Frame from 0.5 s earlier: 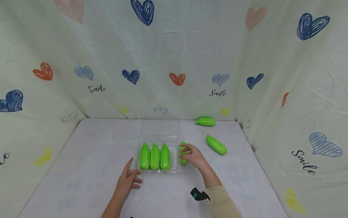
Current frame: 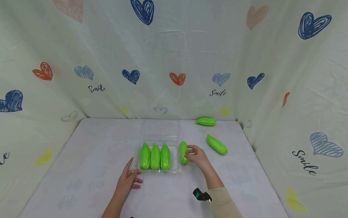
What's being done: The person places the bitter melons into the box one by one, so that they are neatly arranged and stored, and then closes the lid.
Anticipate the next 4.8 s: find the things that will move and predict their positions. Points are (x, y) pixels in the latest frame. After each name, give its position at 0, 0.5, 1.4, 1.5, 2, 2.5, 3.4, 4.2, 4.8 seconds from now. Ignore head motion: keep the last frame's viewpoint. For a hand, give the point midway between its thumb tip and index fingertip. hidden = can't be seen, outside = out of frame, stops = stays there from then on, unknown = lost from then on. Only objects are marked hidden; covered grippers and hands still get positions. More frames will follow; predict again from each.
green bitter melon: (184, 153) (184, 153) (184, 153) (184, 153) (184, 153) (186, 153) (188, 153) (180, 155) (176, 156)
right hand: (184, 152) (187, 153) (183, 154) (183, 154) (183, 154) (185, 155) (188, 155) (180, 157) (176, 158)

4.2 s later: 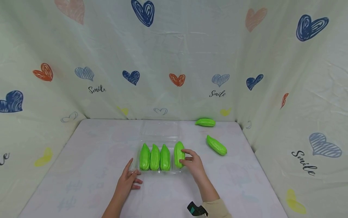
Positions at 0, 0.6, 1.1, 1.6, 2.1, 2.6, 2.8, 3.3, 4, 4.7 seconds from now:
right hand: (179, 157) (176, 158) (176, 159) (177, 158) (174, 156) (172, 156) (172, 156) (172, 156) (172, 155) (188, 147)

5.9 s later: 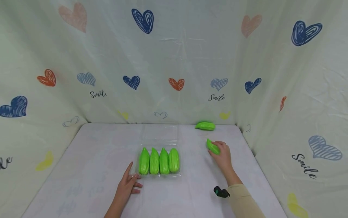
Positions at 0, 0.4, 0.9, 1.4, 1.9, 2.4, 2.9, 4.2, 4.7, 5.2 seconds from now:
green bitter melon: (215, 148) (215, 148) (216, 147) (217, 146) (218, 145) (218, 145) (212, 141) (188, 143) (178, 146) (170, 147)
right hand: (210, 148) (212, 149) (213, 150) (215, 150) (218, 149) (217, 148) (212, 144) (188, 146) (177, 147) (169, 151)

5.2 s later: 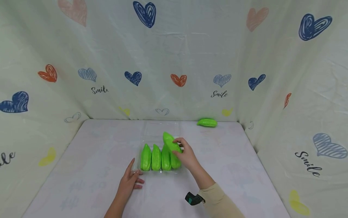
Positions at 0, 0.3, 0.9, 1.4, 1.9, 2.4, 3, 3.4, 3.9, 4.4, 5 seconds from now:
green bitter melon: (172, 144) (167, 147) (161, 151) (157, 152) (154, 153) (152, 155) stops
right hand: (171, 148) (166, 150) (159, 153) (156, 153) (152, 149) (149, 150) (148, 150) (148, 149) (151, 149) (158, 145) (171, 138)

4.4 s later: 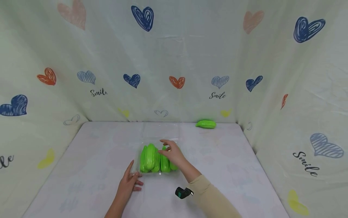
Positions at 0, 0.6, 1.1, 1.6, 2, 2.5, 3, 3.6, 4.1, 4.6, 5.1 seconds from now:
right hand: (157, 147) (170, 139) (180, 135) (190, 135) (197, 133) (199, 131) (199, 128) (201, 127) (202, 128) (205, 128) (206, 128)

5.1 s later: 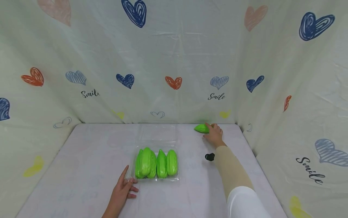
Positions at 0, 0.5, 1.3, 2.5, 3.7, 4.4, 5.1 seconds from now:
green bitter melon: (204, 128) (204, 128) (203, 129) (206, 133) (195, 139) (184, 143) (170, 148)
right hand: (204, 130) (203, 128) (204, 130) (206, 135) (193, 137) (181, 138) (165, 141)

